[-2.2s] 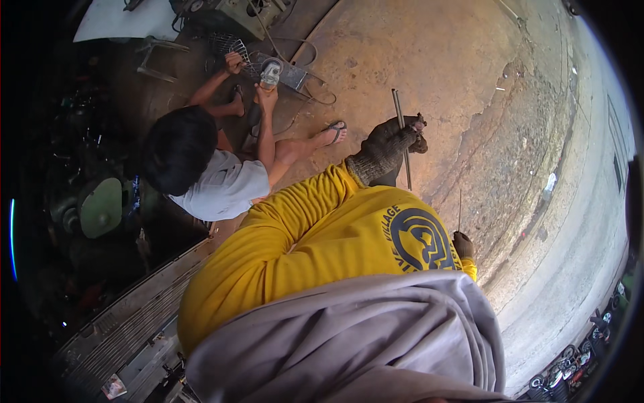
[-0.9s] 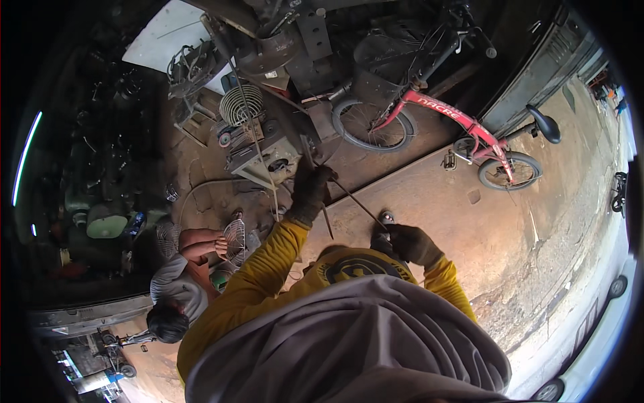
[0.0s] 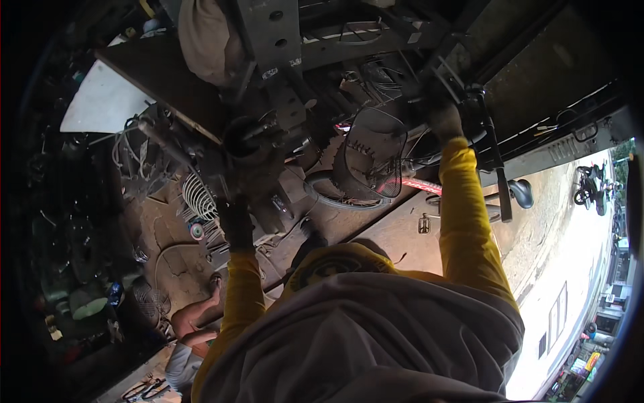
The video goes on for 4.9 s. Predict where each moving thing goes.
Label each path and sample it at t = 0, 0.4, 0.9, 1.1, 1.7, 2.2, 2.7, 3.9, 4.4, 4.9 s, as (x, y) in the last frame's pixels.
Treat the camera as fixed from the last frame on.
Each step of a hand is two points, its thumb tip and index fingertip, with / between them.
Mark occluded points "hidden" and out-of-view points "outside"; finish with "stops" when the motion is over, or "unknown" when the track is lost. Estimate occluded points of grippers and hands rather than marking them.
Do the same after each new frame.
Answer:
bunch of straight metal rods: (227, 197) (228, 206) (215, 218) (217, 218) (223, 229) stops
thin metal rod: (413, 77) hidden hidden hidden hidden hidden hidden (365, 56) stops
left hand: (240, 194)/(228, 191) (238, 200)/(217, 196) (229, 208)/(213, 207) (229, 209)/(214, 208) (227, 217)/(214, 215) (216, 246)/(205, 244) (203, 256)/(196, 254) (204, 261)/(198, 259) stops
right hand: (422, 110)/(418, 98) (422, 81)/(418, 73) (422, 80)/(418, 72) (425, 79)/(421, 72) (424, 78)/(419, 69) (407, 85)/(402, 77) (337, 70)/(343, 62) (362, 62)/(363, 51) (374, 63)/(368, 54) (373, 63)/(368, 52)

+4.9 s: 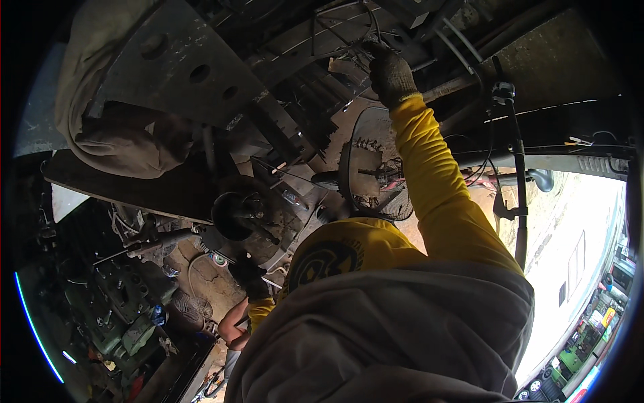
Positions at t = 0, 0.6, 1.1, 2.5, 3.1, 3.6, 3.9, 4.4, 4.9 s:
bunch of straight metal rods: (247, 266) (249, 271) (246, 273) (252, 267) (280, 290) (252, 281) (225, 283) (241, 259) (246, 255)
thin metal rod: (357, 50) hidden hidden hidden (290, 229) (302, 250) (375, 141) (398, 41) (393, 53)
left hand: (238, 300)/(233, 297) (237, 297)/(234, 295) (239, 300)/(236, 297) (244, 292)/(242, 289) (297, 290)/(278, 276) (269, 281)/(275, 278) (234, 272)/(230, 256) (247, 255)/(245, 244) (256, 248)/(252, 243)
right hand: (369, 62)/(360, 45) (348, 68)/(346, 56) (339, 35)/(355, 38) (363, 44)/(371, 40) (287, 230)/(277, 224) (341, 212)/(329, 199) (361, 176)/(361, 178) (399, 51)/(395, 43) (396, 69)/(389, 50)

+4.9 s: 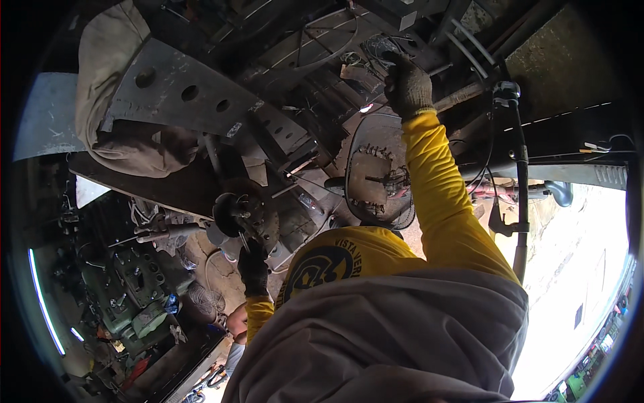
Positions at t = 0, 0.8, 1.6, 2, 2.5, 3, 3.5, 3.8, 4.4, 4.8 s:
bunch of straight metal rods: (249, 252) (240, 269) (250, 263) (252, 271) (250, 264) (254, 269) (253, 272) (252, 269) (252, 268) (244, 289)
thin metal rod: (387, 57) (385, 58) (362, 92) (357, 55) (360, 49) (363, 40) (363, 42) (361, 35) (364, 35) (359, 31)
left hand: (258, 246)/(255, 241) (239, 256)/(235, 254) (257, 259)/(249, 251) (250, 301)/(244, 291) (261, 253)/(257, 243) (246, 300)/(241, 291) (244, 294)/(240, 286) (247, 298)/(243, 291) (246, 299)/(242, 293) (250, 303)/(247, 297)
right hand: (391, 74)/(384, 55) (377, 71)/(372, 56) (359, 68)/(357, 59) (342, 63)/(355, 55) (336, 68)/(345, 60) (323, 61)/(328, 60) (332, 47)/(343, 42) (336, 58)/(333, 50) (352, 37)/(358, 38) (327, 48)/(337, 38)

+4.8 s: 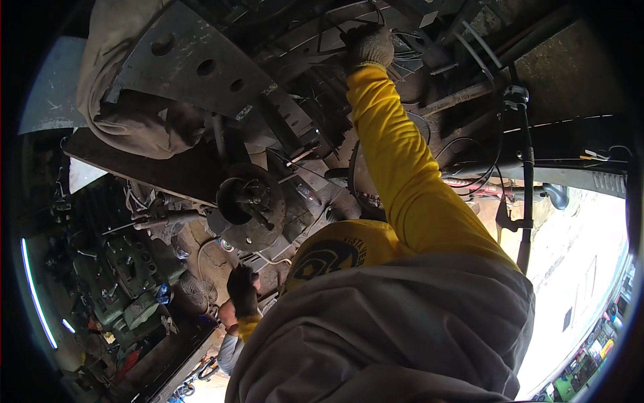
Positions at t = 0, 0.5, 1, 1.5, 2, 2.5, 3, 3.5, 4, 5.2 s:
bunch of straight metal rods: (243, 278) (287, 170) (297, 64) (301, 68) (293, 62) (307, 72) (295, 66) (292, 68) (298, 71) (344, 100)
thin metal rod: (378, 24) (368, 24) (379, 23) (377, 31) (373, 31) (375, 29) (372, 28) (370, 30) (373, 29) (394, 35)
left hand: (249, 293)/(245, 287) (333, 135)/(321, 124) (338, 60)/(328, 40) (338, 64)/(329, 49) (331, 47)/(324, 31) (347, 63)/(338, 57) (335, 50)/(326, 33) (331, 57)/(319, 45) (336, 64)/(332, 43) (370, 82)/(369, 73)
right hand: (346, 38)/(356, 29) (341, 37)/(353, 34) (372, 23)/(355, 22) (376, 37)/(359, 30) (350, 44)/(352, 33) (368, 40)/(366, 36) (348, 52)/(354, 39) (354, 51)/(353, 39) (369, 37)/(360, 38) (387, 62)/(385, 48)

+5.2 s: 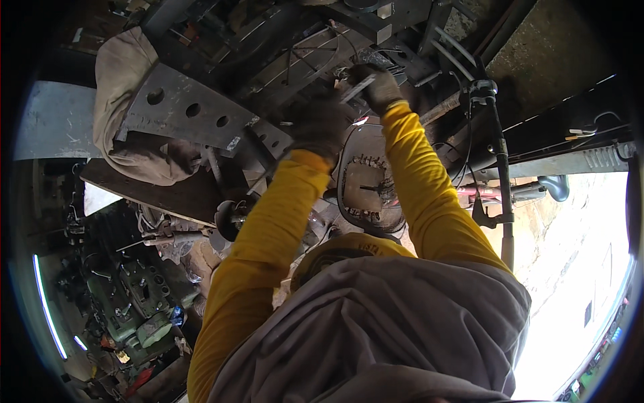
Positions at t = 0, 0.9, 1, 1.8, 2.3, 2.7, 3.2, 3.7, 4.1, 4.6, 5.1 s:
bunch of straight metal rods: (314, 125) (297, 120) (296, 121) (316, 120) (297, 111) (176, 253) (229, 262) (215, 285) (197, 211) (238, 140) (173, 93)
thin metal rod: (355, 56) (350, 52) (349, 53) (349, 50) (315, 38) (186, 124) (275, 153) (328, 162) (234, 231) (287, 94) (363, 48)
left hand: (335, 105)/(333, 96) (330, 103)/(322, 89) (330, 103)/(322, 89) (344, 98)/(338, 86) (316, 89)/(315, 83) (177, 223)/(176, 207) (227, 252)/(228, 247) (209, 264)/(205, 256) (169, 191)/(177, 171) (225, 118)/(235, 106) (165, 55)/(158, 52)
right hand: (353, 83)/(349, 70) (345, 62)/(338, 61) (343, 63)/(338, 60) (347, 71)/(343, 56) (330, 55)/(327, 42) (265, 126)/(260, 119) (280, 146)/(274, 154) (272, 163)/(267, 163) (245, 233)/(240, 223) (320, 148)/(316, 148) (388, 76)/(384, 68)

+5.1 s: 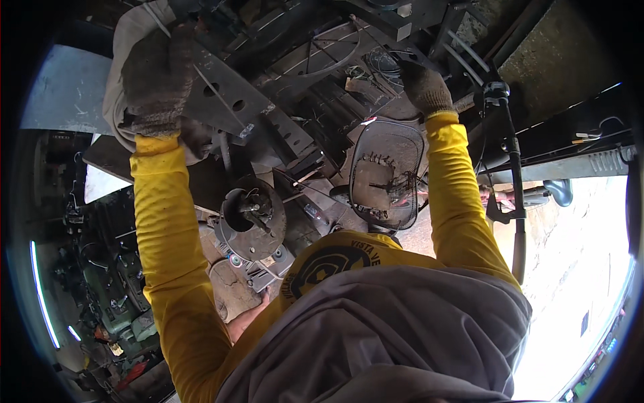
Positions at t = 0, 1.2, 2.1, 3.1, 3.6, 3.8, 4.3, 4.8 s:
thin metal rod: (382, 44) (371, 48) (365, 51) (362, 48) (361, 47) (361, 44) stops
left hand: (190, 27)/(181, 25) (187, 40)/(175, 37) (190, 38)/(178, 33) (187, 41)/(174, 34) (195, 34)/(181, 32) (189, 37)/(178, 31) stops
right hand: (405, 73)/(401, 65) (391, 77)/(380, 80) (360, 83)/(355, 69) (353, 75)/(357, 59) (329, 77)/(342, 62) (346, 71)/(347, 58) (349, 51)/(352, 55) (345, 59)/(345, 49)

